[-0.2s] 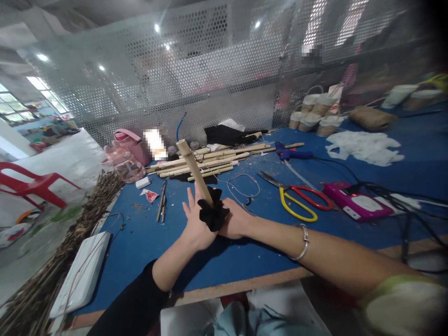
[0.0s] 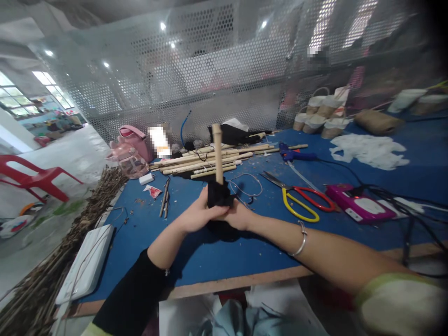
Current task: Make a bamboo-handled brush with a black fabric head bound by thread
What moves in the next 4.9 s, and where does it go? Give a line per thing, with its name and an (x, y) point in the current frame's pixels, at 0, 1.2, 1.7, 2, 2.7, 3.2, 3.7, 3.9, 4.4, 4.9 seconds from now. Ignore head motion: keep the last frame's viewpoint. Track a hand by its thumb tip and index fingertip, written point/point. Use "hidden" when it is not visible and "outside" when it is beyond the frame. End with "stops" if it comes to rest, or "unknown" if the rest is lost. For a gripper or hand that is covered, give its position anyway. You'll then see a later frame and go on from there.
bamboo stick with black fabric head: (219, 182) (222, 203) (230, 183) (216, 216) (228, 199) (170, 181) (187, 190) (188, 189) (176, 190) (184, 191)
length of grey thread: (246, 187) (246, 187) (246, 187) (246, 187) (246, 187) (240, 193) (228, 183) (220, 177) (202, 195) (213, 199)
left hand: (226, 208)/(226, 190) (237, 221)/(232, 207) (226, 239)/(238, 205) (222, 256)/(226, 231) (236, 251)/(245, 220) (190, 179)/(197, 184) (209, 195)/(212, 196) (209, 188)/(207, 185) (193, 178)/(200, 184) (204, 185)/(209, 185)

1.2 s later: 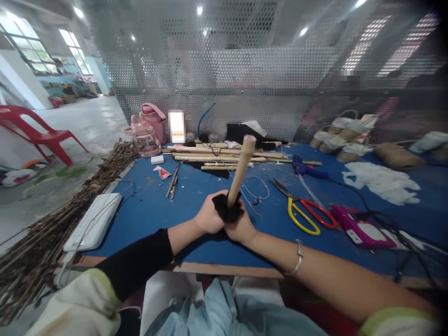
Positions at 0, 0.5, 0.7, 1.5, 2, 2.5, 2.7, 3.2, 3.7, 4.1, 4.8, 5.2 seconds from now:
bamboo stick with black fabric head: (233, 194) (246, 176) (226, 204) (241, 191) (188, 163) (203, 175) (202, 174) (191, 173) (199, 175) (200, 174) (213, 183) (213, 183)
length of grey thread: (255, 190) (255, 190) (255, 190) (255, 190) (250, 190) (242, 178) (239, 169) (217, 182) (227, 188) (226, 216) (231, 207) (233, 205)
left hand: (245, 213)/(241, 200) (236, 224)/(248, 199) (227, 240)/(233, 219) (240, 238)/(253, 213) (207, 166)/(212, 172) (223, 184)/(224, 186) (223, 178)/(219, 175) (209, 165)/(214, 173) (220, 174)/(223, 175) (223, 176)/(224, 175) (234, 186)/(239, 187) (234, 188)/(240, 190)

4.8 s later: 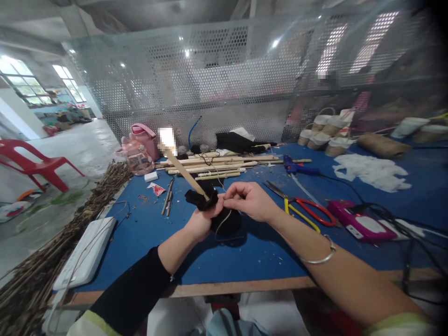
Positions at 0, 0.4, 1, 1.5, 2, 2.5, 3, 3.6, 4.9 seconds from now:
bamboo stick with black fabric head: (204, 197) (204, 197) (198, 195) (180, 187) (174, 187) (183, 187) (200, 197) (181, 186) hidden
length of grey thread: (224, 220) (224, 218) (216, 217) (214, 208) (208, 207) (225, 192) (231, 185) (218, 198) (211, 206)
left hand: (225, 198)/(232, 198) (226, 200)/(233, 201) (222, 198)/(224, 200) (207, 180)/(211, 175) (194, 173)/(202, 174) (185, 175)/(195, 179) (208, 188)/(210, 200) (185, 174)/(204, 181) unknown
right hand: (222, 202)/(227, 202) (231, 210)/(235, 203) (228, 197)/(229, 197) (220, 202)/(220, 196) (209, 213)/(208, 221) (212, 217)/(218, 221) (236, 183)/(241, 186) (219, 203)/(216, 208) (219, 202)/(213, 207)

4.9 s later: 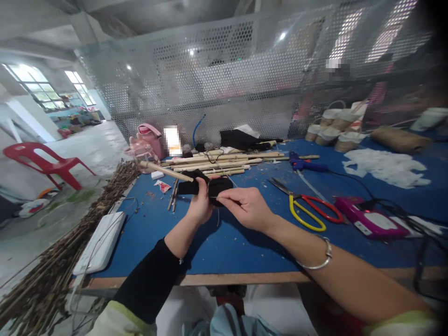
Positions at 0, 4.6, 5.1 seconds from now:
length of grey thread: (214, 201) (238, 233) (238, 233)
grey ball of thread: (209, 147) (209, 147) (222, 143)
right hand: (222, 197)/(216, 202) (250, 148)/(249, 143) (225, 150)/(226, 144)

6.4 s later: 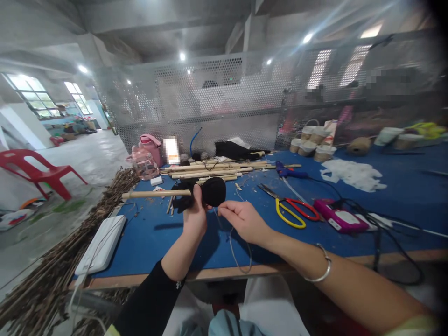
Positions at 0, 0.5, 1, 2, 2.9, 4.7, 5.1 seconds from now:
bamboo stick with black fabric head: (183, 194) (189, 199) (181, 205) (178, 202) (182, 194) (202, 235) (209, 226)
length of grey thread: (232, 238) (232, 239) (210, 226) (209, 230) (214, 218) (226, 248) (238, 226)
left hand: (199, 185)/(202, 190) (199, 192)/(209, 187) (190, 194)/(199, 195) (188, 193)/(191, 191) (199, 195)/(201, 194) (215, 232)/(215, 237) (213, 215)/(210, 210)
right hand: (221, 211)/(218, 218) (217, 207)/(213, 214) (215, 227)/(219, 233) (217, 255)/(221, 258) (225, 222)/(233, 225) (231, 235)/(258, 238) (224, 207)/(239, 205)

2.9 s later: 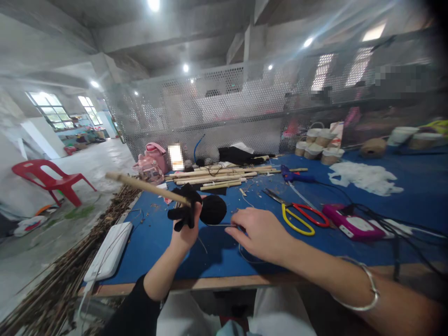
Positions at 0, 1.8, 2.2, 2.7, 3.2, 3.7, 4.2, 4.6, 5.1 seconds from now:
bamboo stick with black fabric head: (186, 203) (206, 243) (213, 234) (250, 241) (224, 252) stops
length of grey thread: (218, 226) (231, 256) (244, 234) (239, 233) (234, 232) (242, 247) (237, 234) (226, 227) (223, 226)
left hand: (202, 203)/(204, 202) (219, 241)/(219, 246) (217, 223)/(214, 218) (220, 236)/(229, 227) (202, 234)/(191, 244) (225, 207)/(217, 216) (196, 188)/(190, 182) (203, 226)/(204, 228) (213, 216)/(216, 225)
right hand: (229, 230)/(237, 234) (234, 244)/(262, 248) (227, 215)/(243, 212) (233, 217)/(239, 220) (223, 223)/(234, 225) (225, 222)/(229, 225) (226, 222)/(236, 227) stops

